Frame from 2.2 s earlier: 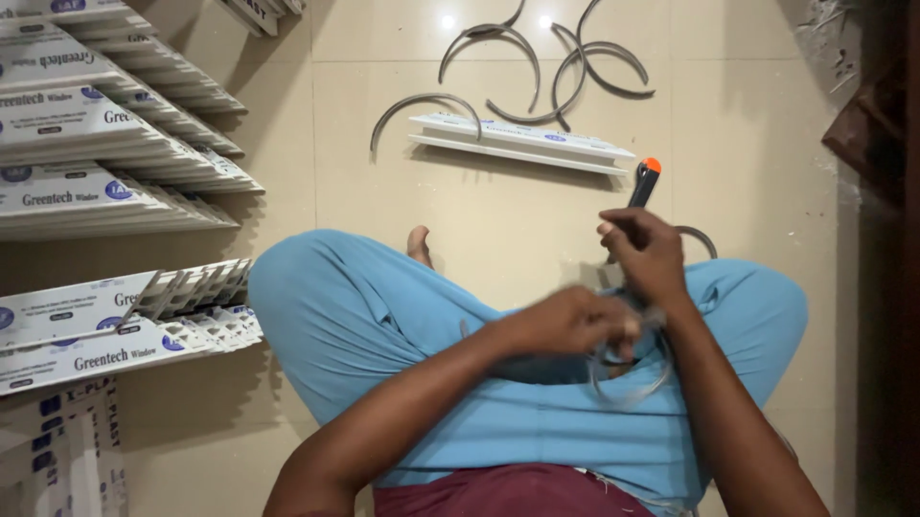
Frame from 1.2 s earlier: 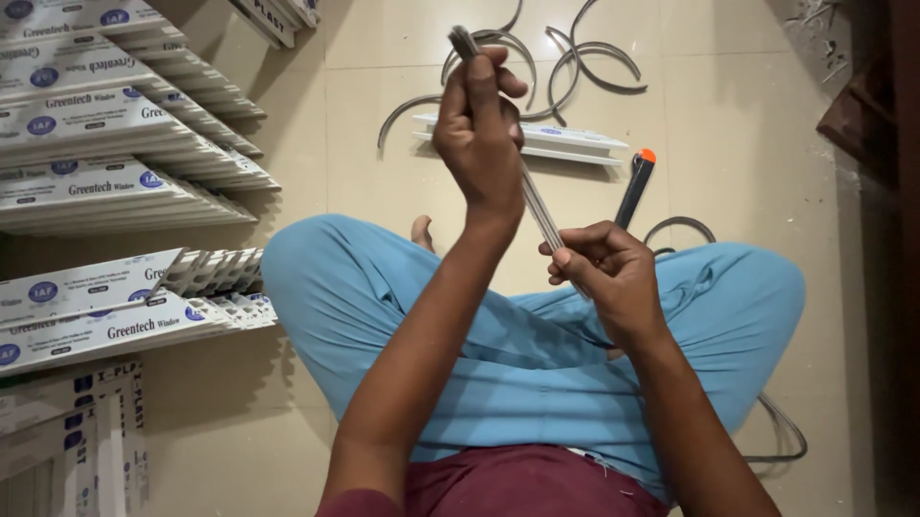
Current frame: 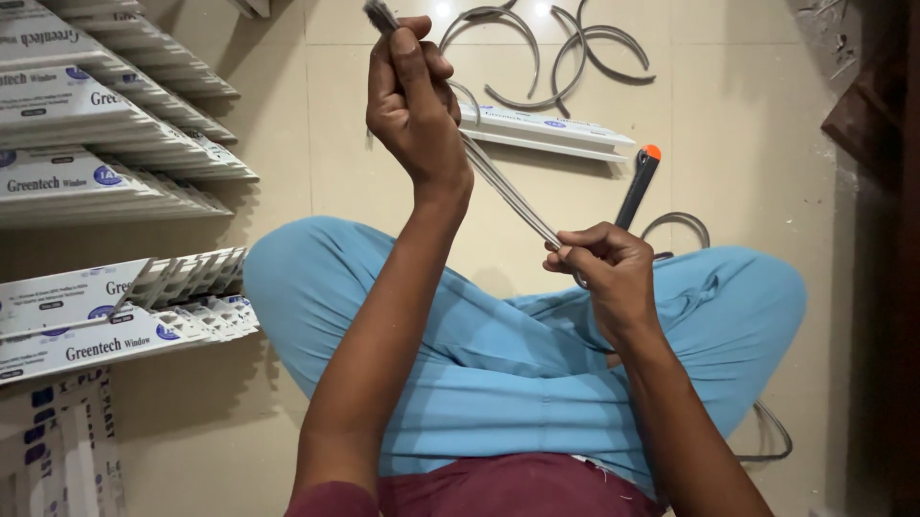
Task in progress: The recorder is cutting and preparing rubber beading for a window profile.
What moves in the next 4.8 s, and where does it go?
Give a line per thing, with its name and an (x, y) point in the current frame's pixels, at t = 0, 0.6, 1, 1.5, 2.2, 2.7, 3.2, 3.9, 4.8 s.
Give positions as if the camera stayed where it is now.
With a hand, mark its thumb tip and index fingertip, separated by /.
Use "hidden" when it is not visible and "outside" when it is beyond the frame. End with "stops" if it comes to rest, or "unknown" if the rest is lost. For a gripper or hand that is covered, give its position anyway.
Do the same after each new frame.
black utility knife with orange cap: (638, 188) (638, 188) (638, 188) (638, 188) (638, 188) (638, 188) (642, 199) (684, 186) (651, 189)
long grey rubber beading: (517, 198) (530, 195) (632, 222) (618, 220) (616, 224) (624, 207) (598, 172) (601, 166) (618, 221)
short curved grey beading piece: (500, 190) (463, 196) (439, 200) stops
left hand: (402, 40)/(427, 27) (432, 54)/(376, 32) (609, 225)/(628, 210) (602, 221)/(609, 214) (611, 230)/(601, 217) (610, 219)/(618, 204) (590, 187)/(602, 209) (591, 185)/(600, 204) (606, 221)/(609, 227)
right hand: (564, 248)/(561, 239) (580, 245)/(585, 229) (627, 223)/(657, 195) (630, 232)/(652, 181) (619, 235)/(624, 223) (641, 207)/(645, 203) (653, 208)/(644, 187) (685, 215)/(695, 169) (741, 178)/(736, 168)

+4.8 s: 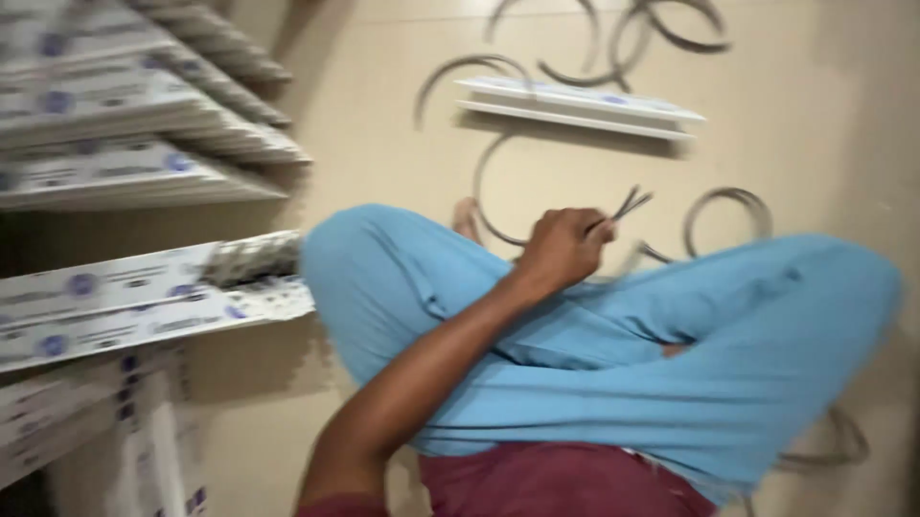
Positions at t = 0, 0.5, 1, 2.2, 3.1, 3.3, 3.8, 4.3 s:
long grey rubber beading: (621, 213) (564, 162) (541, 217) (557, 213) (578, 206) (582, 205) (651, 200) (689, 190)
short curved grey beading piece: (627, 201) (555, 114) (505, 103) (490, 126) (514, 115) (500, 129) (478, 74) (431, 65)
left hand: (609, 213)/(612, 219) (559, 141)/(581, 138) (509, 114)/(534, 107) (538, 164)/(548, 151) (586, 199)/(586, 193) (590, 201)/(591, 193) (567, 163)/(556, 163) (549, 106)/(529, 66)
right hand: (745, 161)/(739, 151) (648, 182)/(645, 159) (542, 211)/(550, 205) (576, 234)/(572, 221) (592, 223)/(595, 216) (597, 221)/(601, 219) (665, 211)/(660, 210) (696, 216)/(696, 216)

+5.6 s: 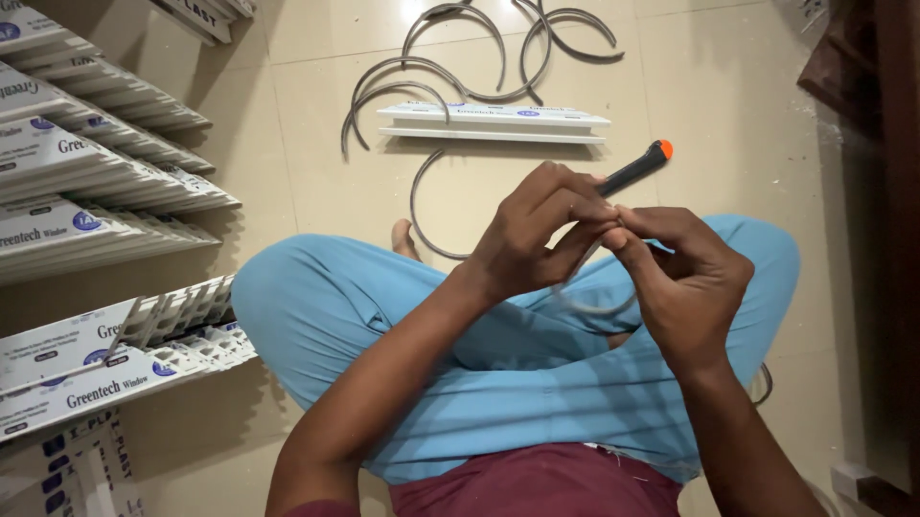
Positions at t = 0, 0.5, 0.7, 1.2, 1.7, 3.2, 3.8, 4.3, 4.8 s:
black utility knife with orange cap: (630, 172) (630, 172) (630, 172) (621, 184) (641, 185) (633, 176) (767, 138) (616, 212) (616, 212)
long grey rubber beading: (611, 223) (619, 214) (622, 203) (574, 171) (551, 159) (572, 160) (559, 114) (515, 178) (487, 197)
short curved grey beading piece: hidden hidden hidden hidden hidden hidden (519, 247) (512, 164) (474, 181)
left hand: (613, 226)/(602, 210) (611, 221)/(613, 208) (616, 221)/(623, 194) (566, 177)/(581, 191) (548, 166)/(561, 184) (564, 173)/(563, 186) (546, 140)/(549, 144) (510, 116)/(532, 107) (408, 84)/(426, 65)
right hand: (613, 231)/(623, 210) (631, 211)/(636, 207) (638, 198)/(645, 199) (630, 192)/(621, 171) (635, 201)/(642, 169) (619, 191)/(629, 167) (688, 174)/(690, 162) (514, 197)/(522, 171) (518, 225)/(515, 210)

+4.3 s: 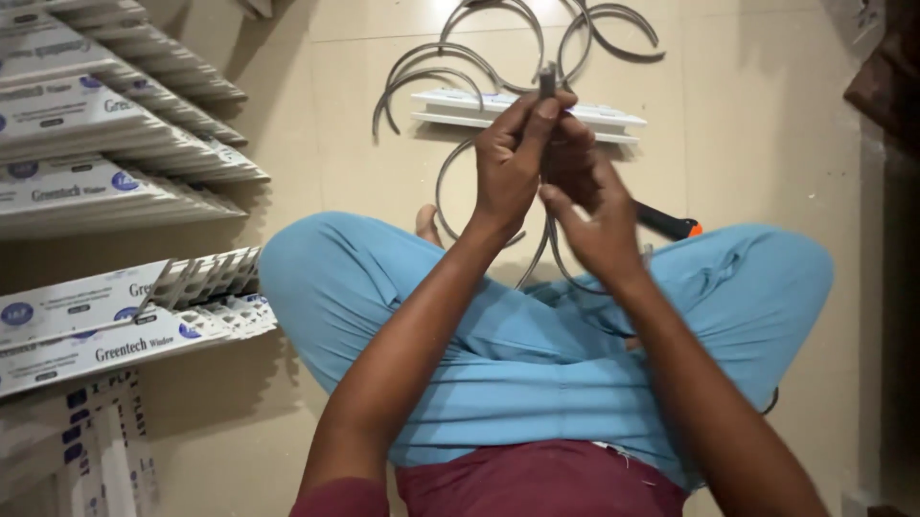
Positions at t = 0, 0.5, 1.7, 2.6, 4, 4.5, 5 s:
long grey rubber beading: (549, 172) (520, 189) (570, 206) (624, 219) (669, 220) (646, 218) (650, 231)
short curved grey beading piece: (548, 158) (504, 172) (537, 191) (529, 191) (539, 86) (471, 95) (471, 95)
left hand: (552, 109)/(574, 102) (454, 69)/(473, 53) (498, 91)/(425, 58) (608, 228)/(611, 219) (558, 90)/(553, 80) (624, 206)/(634, 184) (634, 204)/(644, 196)
right hand: (546, 191)/(556, 166) (547, 220)/(545, 205) (613, 225)/(608, 214) (636, 227)/(632, 212) (683, 227)/(690, 220) (662, 226)/(668, 222) (659, 223)/(657, 212)

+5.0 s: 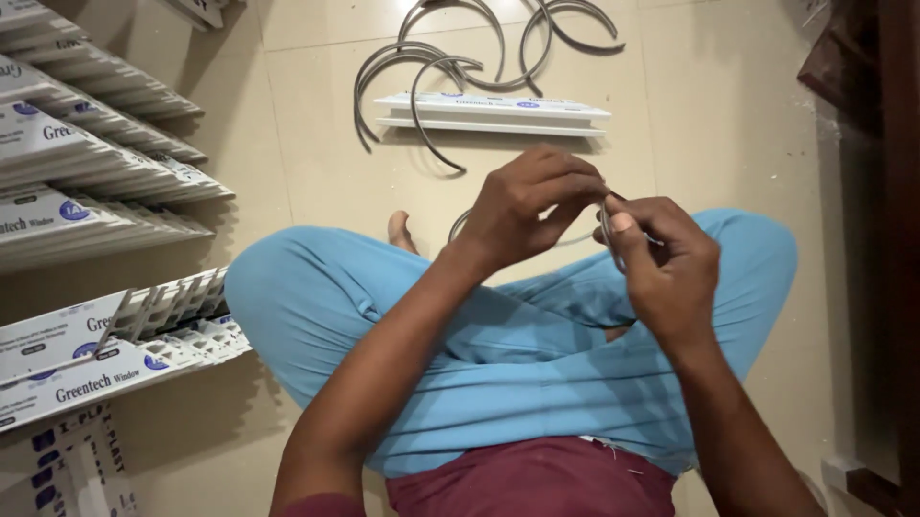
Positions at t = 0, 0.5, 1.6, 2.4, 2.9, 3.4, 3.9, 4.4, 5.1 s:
black utility knife with orange cap: (607, 201) (607, 201) hidden (642, 180) (629, 174) (714, 125) (617, 186) (617, 186) hidden
long grey rubber beading: (608, 223) (605, 222) (567, 152) (579, 157) (589, 171) (580, 121) (526, 180) (488, 183) (563, 193)
short curved grey beading piece: hidden hidden hidden hidden hidden (529, 243) (520, 166) (471, 171) (558, 190)
left hand: (590, 197)/(599, 189) (602, 223)/(598, 204) (559, 164)/(571, 188) (567, 168)/(572, 196) (582, 182)/(579, 212) (560, 155)/(569, 174) (515, 128)/(536, 135) (373, 68)/(406, 70) (553, 158)/(558, 94)
right hand: (616, 215)/(614, 203) (608, 223)/(616, 203) (596, 178)/(611, 149) (632, 194)/(636, 164) (628, 188)/(631, 157) (666, 154)/(660, 132) (533, 187)/(534, 174) (529, 217)/(526, 209) (574, 196)/(565, 183)

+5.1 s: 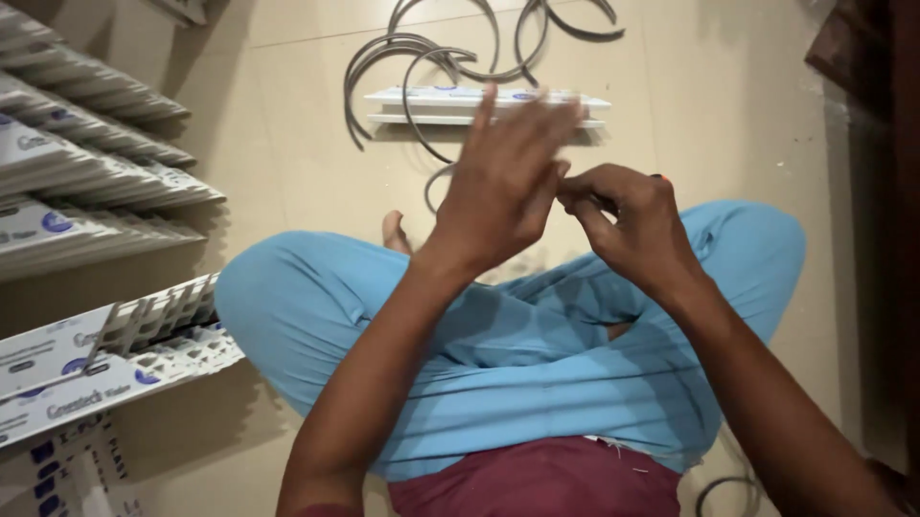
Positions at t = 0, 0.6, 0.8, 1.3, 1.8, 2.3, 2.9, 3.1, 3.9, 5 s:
long grey rubber beading: (563, 192) (582, 184) (581, 186) (581, 188) (581, 192) (585, 188) (592, 186) (603, 194) (601, 186) (555, 138)
short curved grey beading piece: (558, 190) (454, 222) (452, 221) (450, 222) (450, 220) (459, 194) (582, 194) (620, 180) (583, 232) (583, 232)
left hand: (551, 158)/(554, 93) (558, 188)/(566, 179) (564, 191)/(560, 188) (572, 198)/(573, 193) (576, 203)/(570, 206) (578, 199)/(583, 185) (584, 190)/(581, 184) (581, 183)/(583, 171) (595, 196)/(603, 177) (551, 145)/(569, 163)
right hand: (574, 195)/(565, 182) (596, 193)/(596, 175) (599, 191)/(598, 178) (595, 197)/(590, 183) (594, 198)/(592, 182) (597, 193)/(605, 175) (601, 187)/(619, 169) (616, 188)/(633, 156) (608, 185)/(618, 178) (632, 167)/(638, 137)

